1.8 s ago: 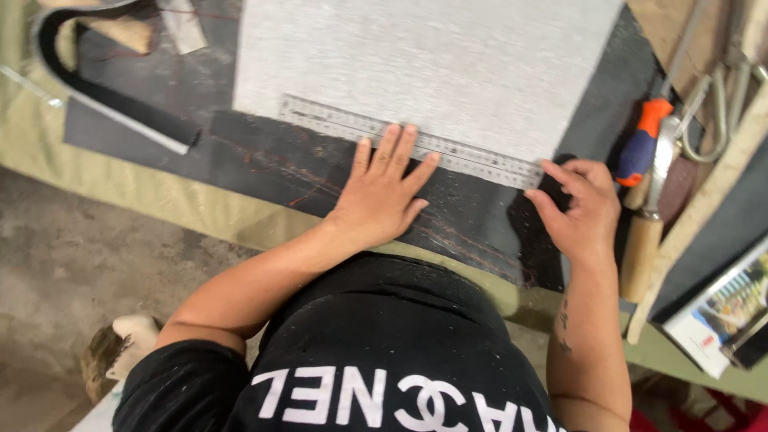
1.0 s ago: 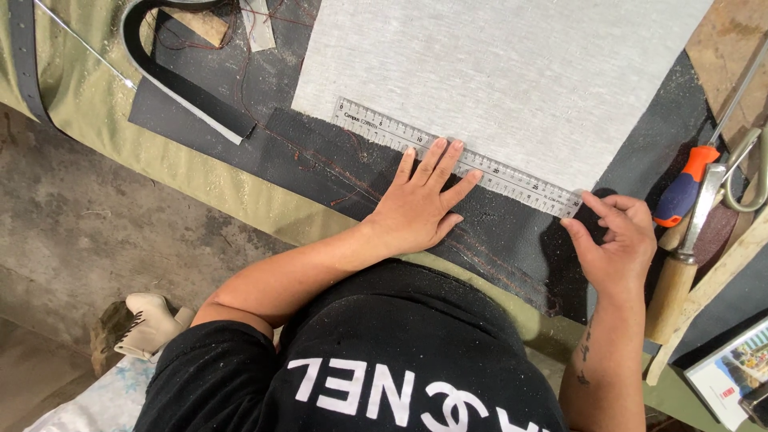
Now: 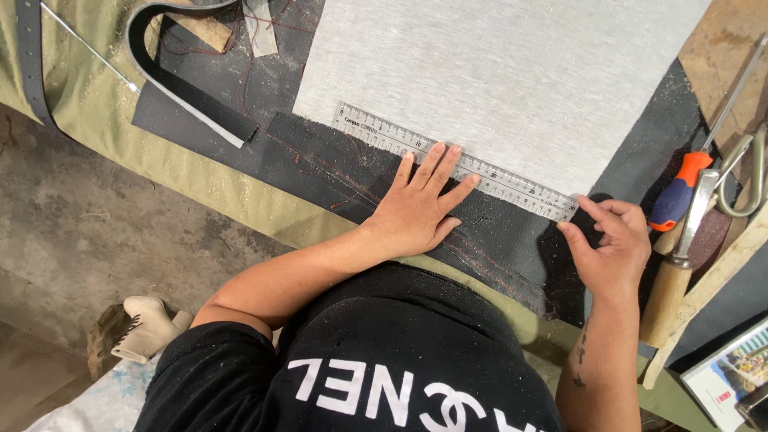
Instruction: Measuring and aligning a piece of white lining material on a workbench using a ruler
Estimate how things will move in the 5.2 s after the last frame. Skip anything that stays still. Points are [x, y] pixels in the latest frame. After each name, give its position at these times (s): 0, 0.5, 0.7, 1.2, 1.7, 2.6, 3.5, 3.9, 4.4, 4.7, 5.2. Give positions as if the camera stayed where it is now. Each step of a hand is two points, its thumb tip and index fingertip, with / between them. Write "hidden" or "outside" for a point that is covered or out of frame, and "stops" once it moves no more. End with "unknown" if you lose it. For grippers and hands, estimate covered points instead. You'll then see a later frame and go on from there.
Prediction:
white lining sheet: [490, 79] [490, 79] [490, 79] [490, 79] [500, 59] [538, 82] [540, 97] [585, 80] [595, 25] [712, 44] [435, 128]
clear plastic ruler: [456, 163] [454, 161] [455, 162] [458, 163] [608, 137] [616, 232] [557, 185] [694, 188] outside outside [767, 145]
left hand: [459, 221]/[476, 176] [458, 221]/[477, 175] [458, 222]/[478, 176] [418, 156]/[420, 107] [350, 90]/[317, 43] [428, 153]/[433, 140] [418, 168]/[417, 139] [455, 143]/[467, 112] unknown
right hand: [563, 220]/[583, 197] [562, 222]/[586, 196] [562, 220]/[585, 196] [551, 232]/[578, 212] [611, 239]/[611, 244] [504, 258]/[505, 254] [462, 255]/[451, 261] [568, 251]/[572, 270] [736, 269]/[741, 294] outside [662, 211]/[660, 217]

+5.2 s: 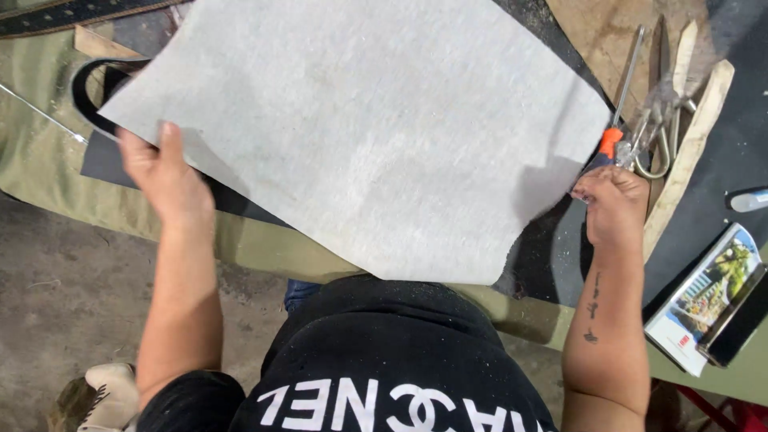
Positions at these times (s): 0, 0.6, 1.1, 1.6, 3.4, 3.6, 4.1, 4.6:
white lining sheet: [372, 132] [394, 119] [385, 102] [338, 66] [422, 91] [398, 84] [459, 73] [453, 73]
clear plastic ruler: [654, 114] [615, 112] [626, 75] [626, 75] [626, 75] [626, 75] hidden hidden
left hand: [167, 116]/[132, 95] outside outside outside outside outside outside unknown
right hand: [587, 182]/[587, 188] [538, 206]/[562, 181] [491, 195]/[535, 159] [471, 175]/[509, 134] [592, 24]/outside [570, 29]/[596, 23] outside [439, 140]/[484, 80]

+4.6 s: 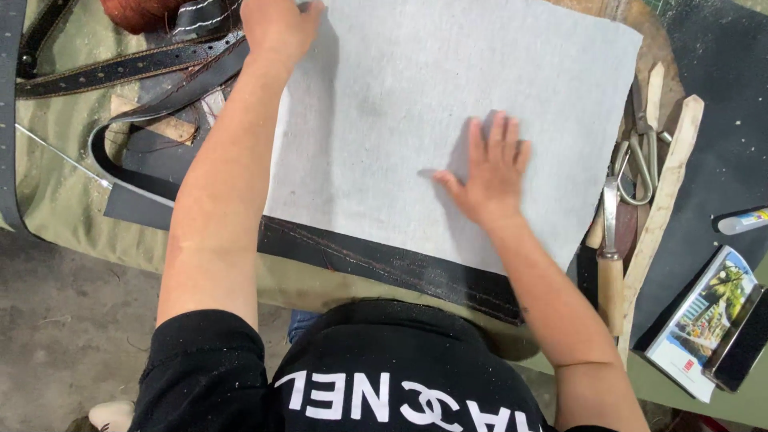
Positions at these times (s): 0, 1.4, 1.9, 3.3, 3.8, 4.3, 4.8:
white lining sheet: [444, 114] [438, 131] [422, 115] stops
dark stitched leather strap: [390, 270] [390, 270] [390, 270] [389, 263] [405, 250] [225, 131] [185, 120]
right hand: [434, 174]/[474, 119] [488, 229]/[525, 193] [485, 231]/[525, 193] [432, 305]/[442, 280] [462, 294]/[458, 293] [450, 303]/[462, 277] [477, 390]/[472, 385]

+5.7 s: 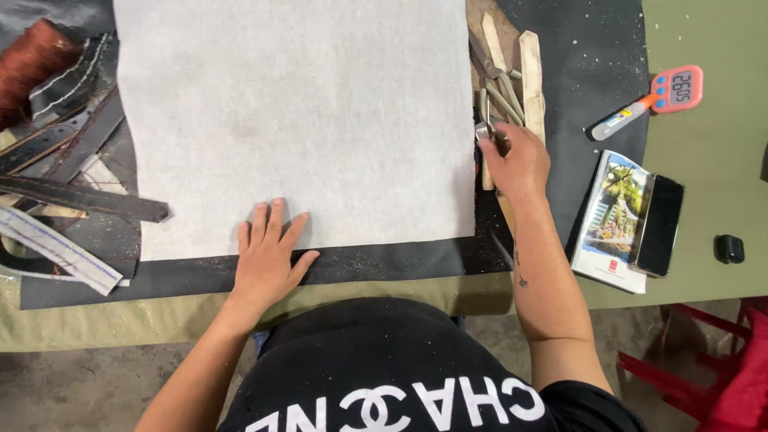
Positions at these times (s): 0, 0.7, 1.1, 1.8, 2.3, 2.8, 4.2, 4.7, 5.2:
white lining sheet: [300, 108] [300, 108] [300, 108] [279, 124] [295, 127] [303, 147] [303, 147] [324, 147] [308, 139]
clear plastic ruler: hidden hidden hidden [446, 136] [449, 140] [453, 145] [346, 226] [359, 224] [367, 226]
left hand: [316, 253]/[304, 216] [316, 253]/[303, 215] [316, 255]/[302, 217] [317, 256]/[302, 219] [316, 256]/[302, 219] [348, 249]/[340, 205] [389, 237]/[391, 214] [175, 188]/[136, 170] [168, 171]/[150, 177]
right hand: [485, 142]/[498, 128] [455, 174]/[466, 156] [522, 151]/[540, 137] [414, 181]/[427, 160] [460, 149]/[459, 150] [439, 153]/[448, 145] [451, 242]/[464, 216] [420, 244]/[430, 212] [426, 236]/[434, 209]

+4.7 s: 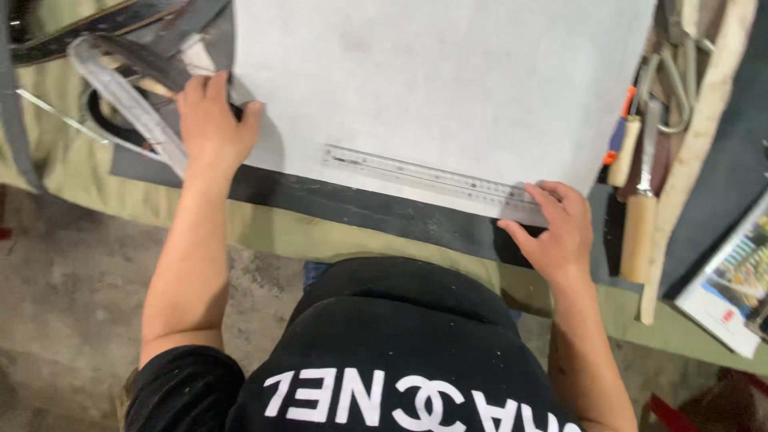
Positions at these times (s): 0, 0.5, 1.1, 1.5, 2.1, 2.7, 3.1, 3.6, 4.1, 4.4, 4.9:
white lining sheet: [432, 84] [408, 71] [329, 99] [328, 86] stops
clear plastic ruler: [438, 182] [444, 186] [363, 168] [378, 178] [374, 180] [377, 182] [381, 181] [387, 181] [388, 182] [386, 182] [374, 182]
left hand: [258, 103]/[223, 75] [254, 82]/[236, 86] [193, 71]/[151, 35] [405, 198]/[411, 163] [404, 197]/[416, 181] [408, 198]/[416, 184] [400, 200]/[410, 178] [388, 197]/[406, 181] [383, 199]/[406, 181] [382, 200]/[405, 181] [376, 195]/[403, 179]
right hand: [505, 221]/[526, 187] [512, 214]/[530, 185] [467, 185]/[464, 177] [479, 190]/[477, 186] [485, 220]/[495, 193] [487, 216]/[496, 190] [489, 215]/[498, 189] [490, 215]/[498, 187] [491, 215]/[498, 188] [490, 216]/[498, 189] [764, 205]/outside

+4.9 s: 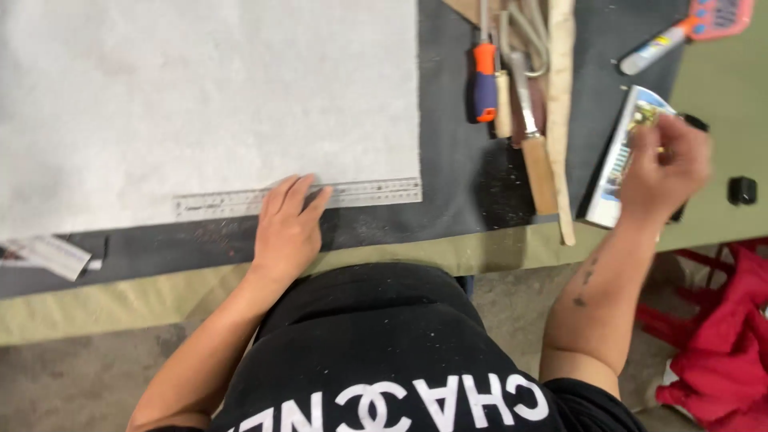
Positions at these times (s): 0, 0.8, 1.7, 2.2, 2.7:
booklet with picture cover: [624, 156] [624, 156] [647, 159] [646, 146] [649, 143]
right hand: [634, 129]/[643, 125] [646, 218]/[656, 216] [663, 247]/[637, 238] [646, 216]/[623, 210] [599, 207]/[605, 201]

